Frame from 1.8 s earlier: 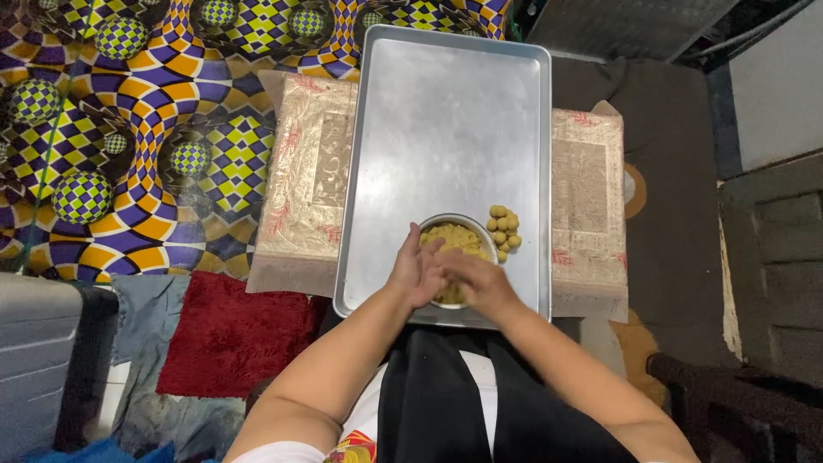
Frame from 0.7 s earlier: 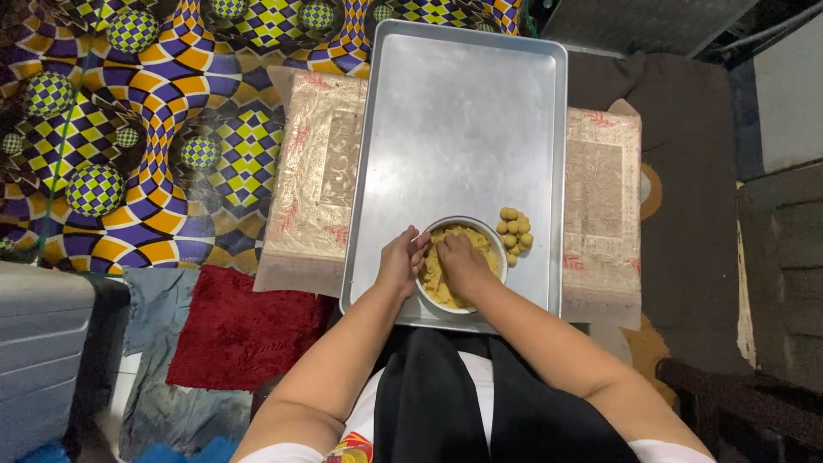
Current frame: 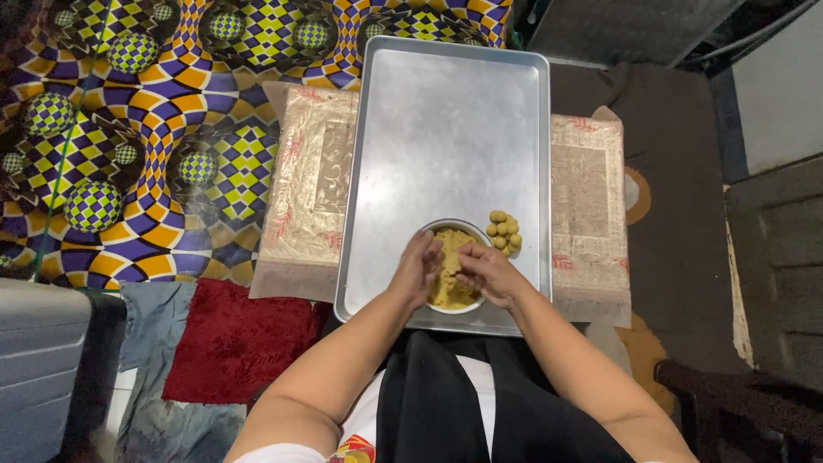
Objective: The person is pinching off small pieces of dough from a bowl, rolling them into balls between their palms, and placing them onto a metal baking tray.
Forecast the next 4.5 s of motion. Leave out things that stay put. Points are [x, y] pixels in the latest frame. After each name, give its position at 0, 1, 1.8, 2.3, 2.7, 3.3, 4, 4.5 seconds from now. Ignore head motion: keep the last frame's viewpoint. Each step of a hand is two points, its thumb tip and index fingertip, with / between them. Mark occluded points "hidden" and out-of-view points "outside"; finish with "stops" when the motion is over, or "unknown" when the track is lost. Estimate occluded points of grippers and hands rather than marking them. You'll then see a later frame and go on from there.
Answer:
left hand: [431, 233]/[424, 237] [413, 223]/[473, 236] [408, 219]/[463, 233] [416, 224]/[475, 234] [421, 249]/[462, 226] [413, 228]/[453, 238] [425, 224]/[463, 231] [412, 226]/[469, 236]
right hand: [457, 256]/[456, 257] [412, 302]/[422, 244] [430, 313]/[449, 245] [440, 262]/[478, 211] [430, 275]/[469, 216] [421, 318]/[443, 243] [412, 333]/[438, 247] [430, 308]/[451, 243]

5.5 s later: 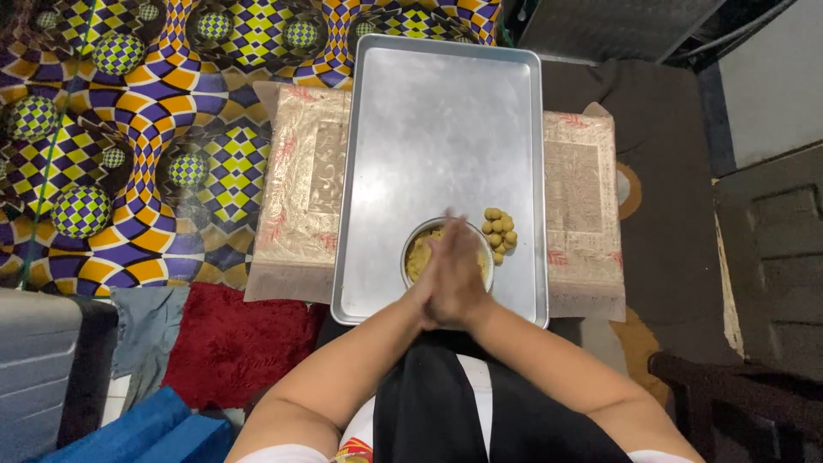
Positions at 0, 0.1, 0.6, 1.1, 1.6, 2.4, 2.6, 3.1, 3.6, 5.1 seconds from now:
left hand: [419, 252]/[473, 248] [406, 283]/[438, 245] [403, 221]/[453, 227] [405, 215]/[469, 226] [413, 220]/[481, 233] [491, 269]/[478, 242] [399, 229]/[468, 234] [409, 233]/[469, 234] [423, 263]/[463, 250] [402, 223]/[468, 242]
right hand: [430, 283]/[456, 221] [420, 303]/[443, 239] [425, 312]/[444, 244] [441, 283]/[464, 222] [430, 274]/[451, 216] [413, 318]/[426, 237] [424, 288]/[441, 227] [440, 269]/[460, 217] [432, 285]/[458, 220] [435, 260]/[449, 201]

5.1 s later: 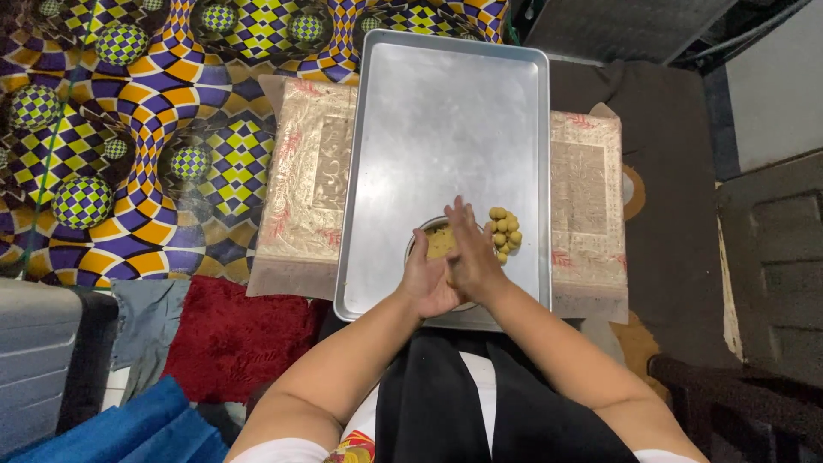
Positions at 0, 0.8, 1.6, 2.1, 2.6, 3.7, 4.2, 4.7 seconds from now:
left hand: [408, 222]/[475, 244] [415, 226]/[467, 257] [436, 234]/[469, 247] [423, 225]/[474, 236] [491, 277]/[478, 260] [417, 221]/[483, 251] [421, 261]/[470, 250] [418, 294]/[464, 250]
right hand: [441, 260]/[456, 201] [462, 242]/[457, 224] [464, 262]/[458, 247] [435, 263]/[446, 216] [422, 300]/[437, 233] [441, 263]/[470, 210] [436, 278]/[455, 218] [418, 315]/[436, 235]

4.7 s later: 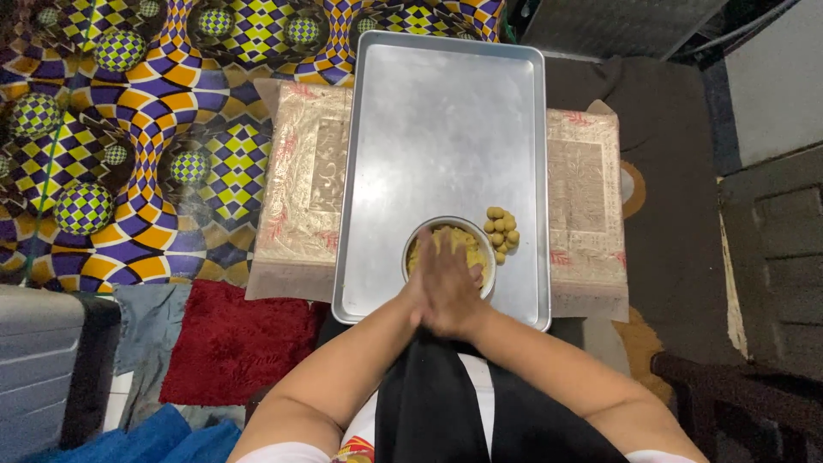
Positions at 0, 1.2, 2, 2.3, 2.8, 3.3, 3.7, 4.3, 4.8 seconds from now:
left hand: [416, 295]/[462, 250] [398, 222]/[403, 227] [409, 227]/[408, 229] [432, 226]/[433, 228] [442, 241]/[458, 244] [413, 220]/[458, 232] [415, 231]/[462, 243] [408, 220]/[469, 236] [415, 253]/[461, 248]
right hand: [415, 316]/[432, 236] [460, 285]/[457, 248] [453, 267]/[449, 262] [468, 262]/[453, 244] [461, 292]/[437, 282] [422, 283]/[427, 229] [423, 297]/[432, 232] [429, 268]/[459, 213] [426, 267]/[452, 217]

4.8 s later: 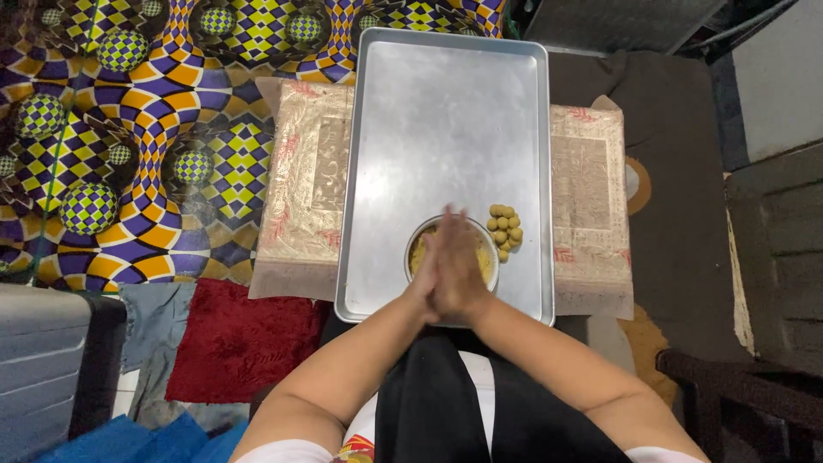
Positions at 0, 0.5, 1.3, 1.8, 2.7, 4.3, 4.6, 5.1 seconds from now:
left hand: [418, 250]/[464, 245] [410, 281]/[431, 239] [407, 226]/[464, 239] [402, 221]/[458, 231] [398, 226]/[458, 236] [486, 267]/[468, 238] [416, 226]/[469, 234] [416, 261]/[461, 250]
right hand: [429, 264]/[454, 214] [419, 301]/[438, 236] [414, 299]/[422, 239] [421, 309]/[426, 246] [423, 305]/[431, 242] [414, 311]/[426, 242] [431, 266]/[455, 213] [426, 278]/[448, 217]

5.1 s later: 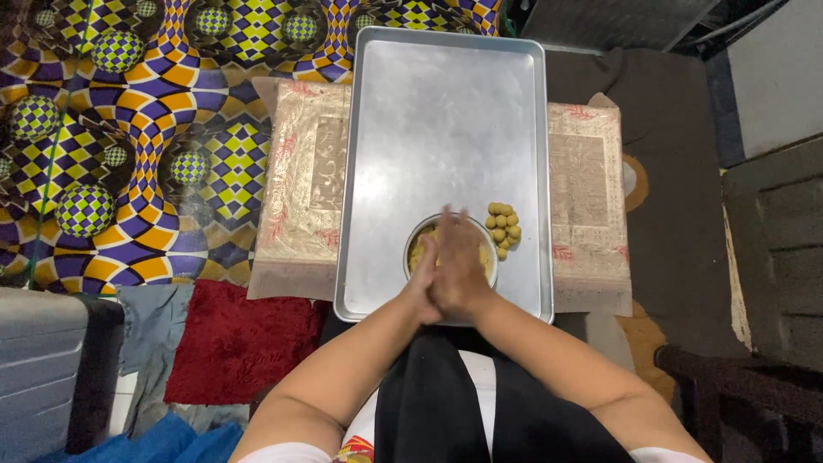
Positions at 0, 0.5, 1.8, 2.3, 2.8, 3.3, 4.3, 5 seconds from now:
small yellow dough ball: hidden hidden [445, 275] hidden hidden hidden [441, 272] [482, 214]
left hand: [415, 260]/[460, 248] [406, 228]/[468, 238] [397, 221]/[466, 246] [405, 225]/[476, 244] [410, 225]/[476, 246] [416, 250]/[461, 247] [390, 227]/[439, 236] [407, 220]/[407, 223]
right hand: [426, 277]/[448, 215] [412, 298]/[417, 234] [458, 259]/[463, 208] [430, 272]/[445, 216] [435, 265]/[448, 213] [425, 274]/[444, 217] [437, 283]/[436, 256] [454, 279]/[448, 249]

